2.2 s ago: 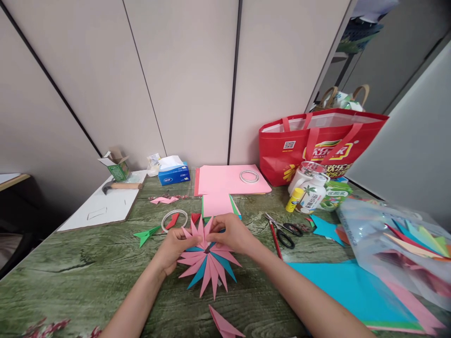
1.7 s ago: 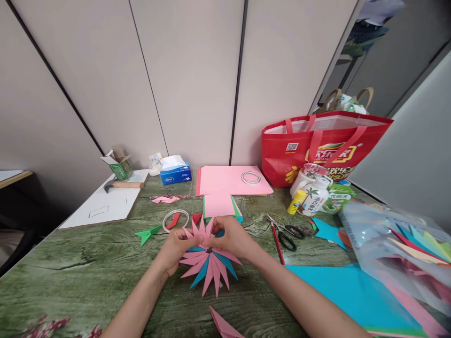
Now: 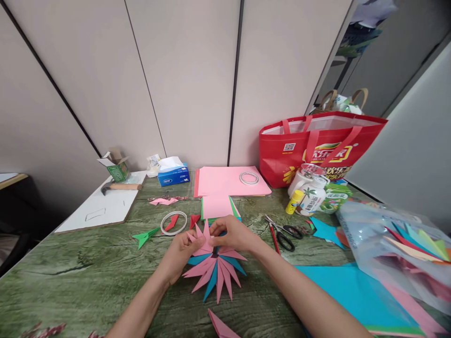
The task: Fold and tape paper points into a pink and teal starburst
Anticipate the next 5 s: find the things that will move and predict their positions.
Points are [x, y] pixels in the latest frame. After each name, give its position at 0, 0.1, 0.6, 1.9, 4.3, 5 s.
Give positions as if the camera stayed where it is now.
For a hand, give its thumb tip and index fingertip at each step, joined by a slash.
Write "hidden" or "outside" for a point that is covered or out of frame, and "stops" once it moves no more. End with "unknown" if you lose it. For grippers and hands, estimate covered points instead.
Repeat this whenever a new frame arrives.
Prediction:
right hand: [211, 245]/[211, 239] [212, 245]/[212, 238] [213, 242]/[208, 244] [215, 244]/[217, 251] [216, 244]/[221, 253] [213, 245]/[217, 251]

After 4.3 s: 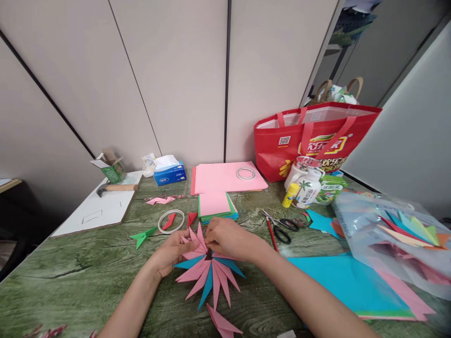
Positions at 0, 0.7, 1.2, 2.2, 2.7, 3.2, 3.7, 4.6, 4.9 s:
smaller pink and teal starburst section: [194, 251] [194, 250] [194, 245] [194, 244] [191, 241] [193, 242] [193, 243] [192, 240] [192, 239]
larger pink and teal starburst section: [219, 275] [219, 275] [219, 275] [219, 260] [214, 256] [213, 258] [215, 264] stops
white tape backing strip: hidden hidden hidden hidden hidden hidden hidden [230, 211] outside
left hand: [201, 243]/[201, 243] [201, 241]/[201, 242] [202, 240]/[196, 243] [200, 236]/[197, 237] [198, 234]/[196, 231] [201, 235]/[193, 238] [200, 235]/[194, 237] [197, 233]/[194, 230] [197, 233]/[197, 226]
right hand: [212, 241]/[217, 249] [209, 242]/[213, 248] [210, 238]/[207, 242] [209, 231]/[208, 237] [205, 230]/[204, 232] [206, 234]/[205, 234] [208, 235]/[207, 231] [244, 216]/[242, 210] [240, 325]/[234, 318]

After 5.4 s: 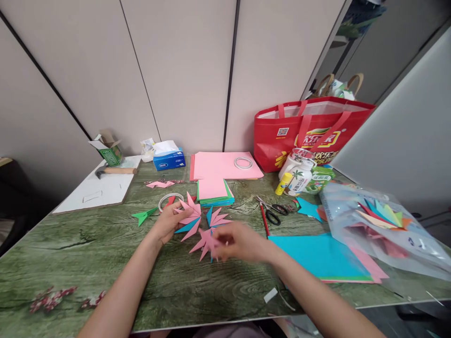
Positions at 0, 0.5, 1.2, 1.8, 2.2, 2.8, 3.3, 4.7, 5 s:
smaller pink and teal starburst section: [190, 217] [193, 219] [197, 224] [196, 226] stops
folded pink paper point: [214, 245] [216, 207] [210, 211] [207, 211] [207, 212] [207, 212] [208, 215] [206, 216] [204, 213]
left hand: [195, 210]/[196, 202] [197, 213]/[195, 210] [205, 220]/[201, 221] [204, 220]/[202, 220] [205, 220]/[204, 220] [206, 220]/[204, 219] [206, 222]/[197, 231] [208, 220]/[201, 229] [207, 217]/[203, 224]
right hand: [210, 256]/[214, 256] [214, 217]/[211, 203] [212, 218]/[213, 210] [211, 220]/[211, 213] [210, 222]/[210, 215] [209, 224]/[211, 216] [209, 227]/[214, 219] [212, 223]/[209, 225] [212, 221]/[205, 221]

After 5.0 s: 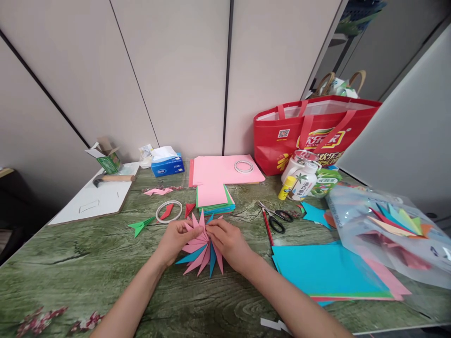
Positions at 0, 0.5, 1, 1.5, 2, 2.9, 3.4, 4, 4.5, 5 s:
smaller pink and teal starburst section: [194, 242] [193, 240] [192, 240] [190, 241] [192, 242] [177, 232] [175, 234] [183, 242] stops
folded pink paper point: [202, 224] [201, 223] [202, 224] [200, 224] [203, 227] [183, 213] [182, 213] [195, 226] stops
white tape backing strip: hidden hidden hidden hidden [210, 228] [231, 310] stops
left hand: [205, 229]/[201, 236] [203, 227]/[198, 235] [203, 230]/[197, 237] [201, 229]/[196, 238] [201, 234]/[195, 242] [183, 217]/[175, 225] [184, 219]/[174, 227] [196, 231]/[186, 238] stops
right hand: [211, 233]/[203, 232] [211, 231]/[209, 232] [211, 232]/[209, 235] [211, 232]/[212, 226] [212, 230]/[215, 233] [219, 229]/[221, 225] [216, 237]/[217, 214] [213, 233]/[213, 227] [209, 241]/[209, 231] [209, 240]/[210, 232]

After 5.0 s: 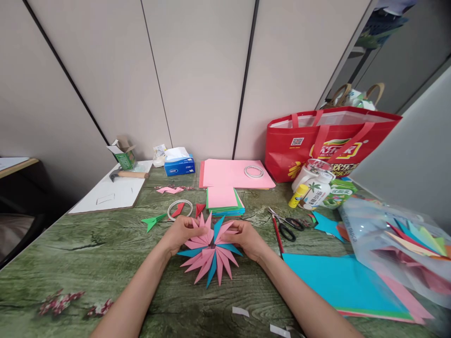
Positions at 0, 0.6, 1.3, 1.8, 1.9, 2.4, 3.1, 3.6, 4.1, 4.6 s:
smaller pink and teal starburst section: [197, 240] [196, 243] [198, 242] [198, 241] [195, 237] [210, 233] [239, 212] [246, 218] [248, 200] [233, 204]
larger pink and teal starburst section: [221, 253] [220, 258] [222, 256] [224, 253] [226, 251] [228, 252] [231, 250] [228, 231] [236, 231] [226, 233]
folded pink paper point: [209, 226] [209, 230] [210, 229] [209, 228] [205, 221] [218, 217] [203, 224] stops
left hand: [209, 229]/[197, 238] [209, 235]/[196, 239] [212, 233]/[197, 238] [210, 232]/[198, 237] [207, 227]/[196, 232] [220, 222]/[215, 222] [220, 260]/[214, 256] [223, 225]/[214, 221] [223, 216]/[221, 205] [219, 220]/[217, 212]
right hand: [221, 240]/[222, 232] [221, 243]/[218, 236] [223, 240]/[222, 234] [225, 239]/[224, 232] [225, 239]/[224, 227] [220, 232]/[215, 213] [242, 216]/[242, 214] [243, 222]/[242, 219] [251, 200]/[249, 203] [244, 211]/[241, 207]

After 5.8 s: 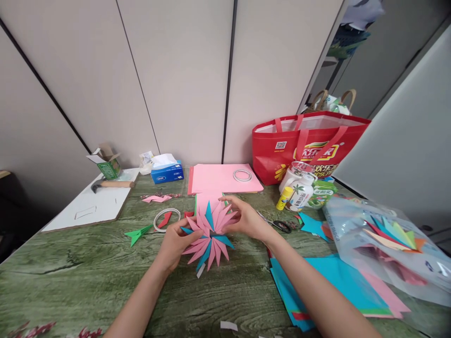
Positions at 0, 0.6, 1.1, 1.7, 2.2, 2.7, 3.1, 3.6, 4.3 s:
smaller pink and teal starburst section: [217, 219] [212, 218] [214, 218] [214, 221] [219, 237] [221, 272] [221, 269] [220, 270] [220, 260]
larger pink and teal starburst section: [206, 245] [202, 241] [205, 246] [207, 247] [213, 273] [211, 322] [210, 311] [210, 309] [210, 300]
left hand: [205, 234]/[204, 222] [204, 231]/[200, 229] [207, 235]/[204, 225] [207, 234]/[204, 228] [212, 251]/[210, 237] [213, 283]/[209, 273] [215, 284]/[212, 276] [214, 283]/[213, 279] [213, 272]/[209, 268]
right hand: [223, 233]/[220, 203] [217, 232]/[215, 219] [215, 230]/[220, 222] [215, 235]/[214, 221] [221, 238]/[222, 242] [224, 274]/[226, 270] [218, 266]/[223, 265] [218, 269]/[226, 272] [216, 263]/[225, 263]

